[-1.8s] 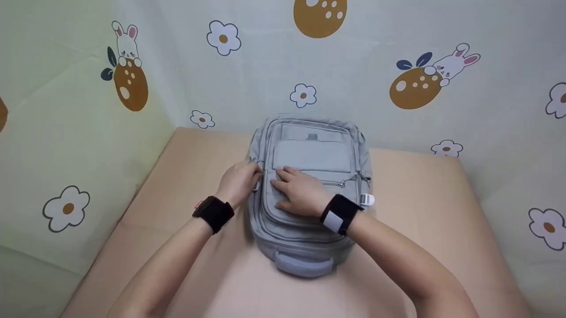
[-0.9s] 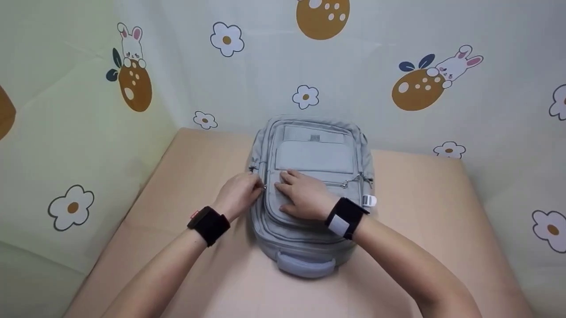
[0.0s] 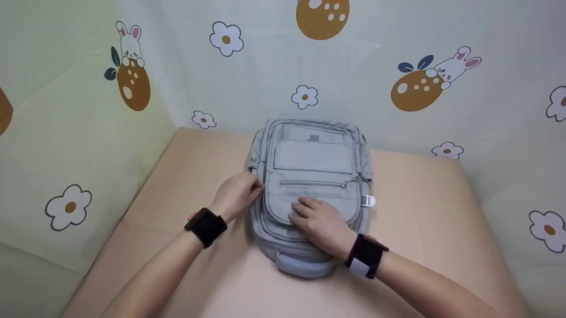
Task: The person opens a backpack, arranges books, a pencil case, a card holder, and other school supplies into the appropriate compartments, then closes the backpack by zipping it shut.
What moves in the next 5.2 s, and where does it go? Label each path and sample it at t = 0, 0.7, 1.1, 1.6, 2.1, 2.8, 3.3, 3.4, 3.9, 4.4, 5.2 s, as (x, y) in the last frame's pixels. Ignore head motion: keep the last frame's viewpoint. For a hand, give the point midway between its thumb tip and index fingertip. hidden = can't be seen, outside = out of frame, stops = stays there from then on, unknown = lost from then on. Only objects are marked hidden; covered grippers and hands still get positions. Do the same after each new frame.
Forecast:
left hand: (256, 192) (256, 214) (256, 215) (256, 215) (256, 216) (263, 228) (273, 232) (273, 231) (272, 231) (273, 233) (301, 235)
right hand: (288, 223) (288, 223) (295, 227) (322, 227) (323, 228) (325, 227) (325, 229) (326, 229) (346, 226) stops

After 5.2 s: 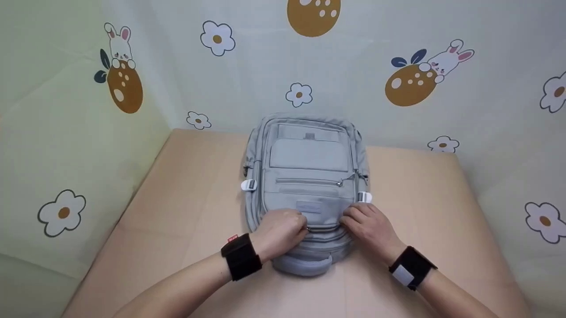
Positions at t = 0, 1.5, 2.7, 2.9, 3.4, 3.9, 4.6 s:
left hand: (298, 233) (279, 220) (279, 221) (283, 221) (318, 225) (314, 223) (312, 224)
right hand: (343, 222) (313, 239) (339, 232) (339, 232) (339, 230) (337, 232) (355, 221)

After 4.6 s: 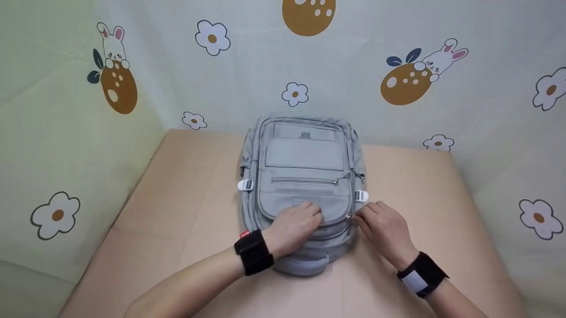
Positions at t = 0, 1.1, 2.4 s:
left hand: (309, 224) (341, 215) (336, 216)
right hand: (352, 220) (354, 216) (354, 185)

